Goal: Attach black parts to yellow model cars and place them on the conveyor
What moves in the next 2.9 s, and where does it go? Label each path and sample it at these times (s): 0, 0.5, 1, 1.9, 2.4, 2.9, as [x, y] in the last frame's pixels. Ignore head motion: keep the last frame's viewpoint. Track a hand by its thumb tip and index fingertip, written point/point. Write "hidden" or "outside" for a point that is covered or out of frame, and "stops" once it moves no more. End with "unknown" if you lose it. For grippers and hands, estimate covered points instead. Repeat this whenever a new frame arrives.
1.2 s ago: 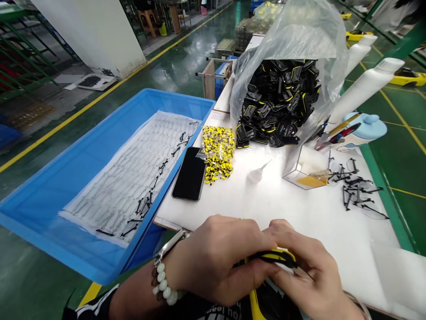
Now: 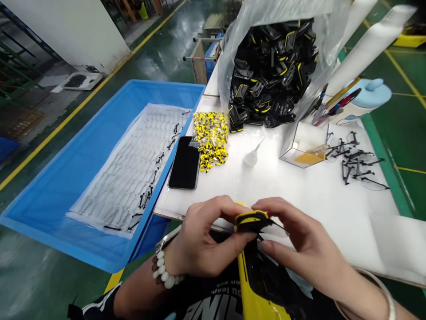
yellow model car body: [261, 280] [258, 278] [260, 273] [258, 268] outside hidden
black-framed clear window piece: [274, 228] [266, 223] hidden hidden hidden hidden
left hand: [250, 235]/[253, 220] [246, 225]/[252, 215] outside/[261, 253] unknown
right hand: [263, 241]/[261, 217] [243, 232]/[246, 222] [290, 231]/[271, 234] [278, 263]/[264, 254] unknown

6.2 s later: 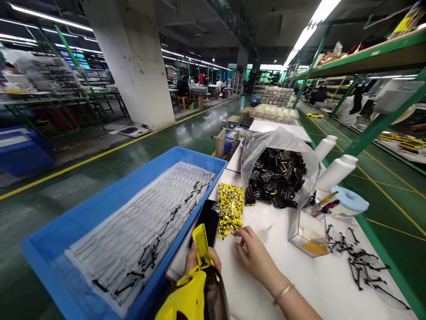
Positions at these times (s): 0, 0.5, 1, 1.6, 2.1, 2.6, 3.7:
yellow model car body: [196, 292] [229, 307] outside outside outside outside outside
right hand: [236, 247]/[233, 239] [271, 265]/[273, 278] [302, 292]/[289, 297] [300, 286]/[307, 297] [291, 284]/[296, 287] [292, 290]/[294, 293] [292, 303]/outside

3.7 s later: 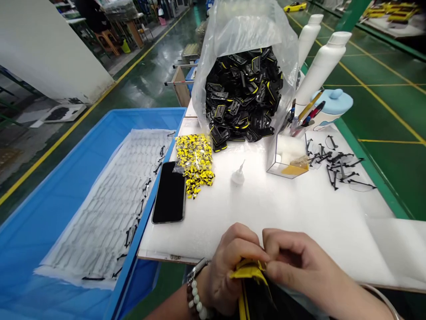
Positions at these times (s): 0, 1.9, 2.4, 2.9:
yellow model car body: [254, 298] [276, 298] [277, 296] [273, 294]
small translucent glue bottle: [238, 177] hidden hidden [336, 196]
left hand: [234, 289]/[272, 266] [233, 228]/[260, 238] [235, 227]/[262, 238] [232, 230]/[260, 239]

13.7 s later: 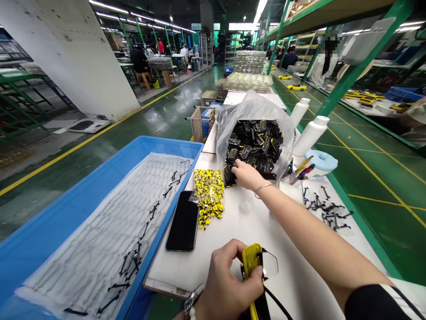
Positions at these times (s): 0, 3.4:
yellow model car body: [260, 298] outside
black door panel with yellow trim: [230, 173] [303, 303]
black-framed clear window piece: [269, 264] [331, 314]
left hand: [254, 271]/[250, 270] [298, 311]/[303, 299]
right hand: [231, 177]/[233, 173] [313, 300]/[314, 287]

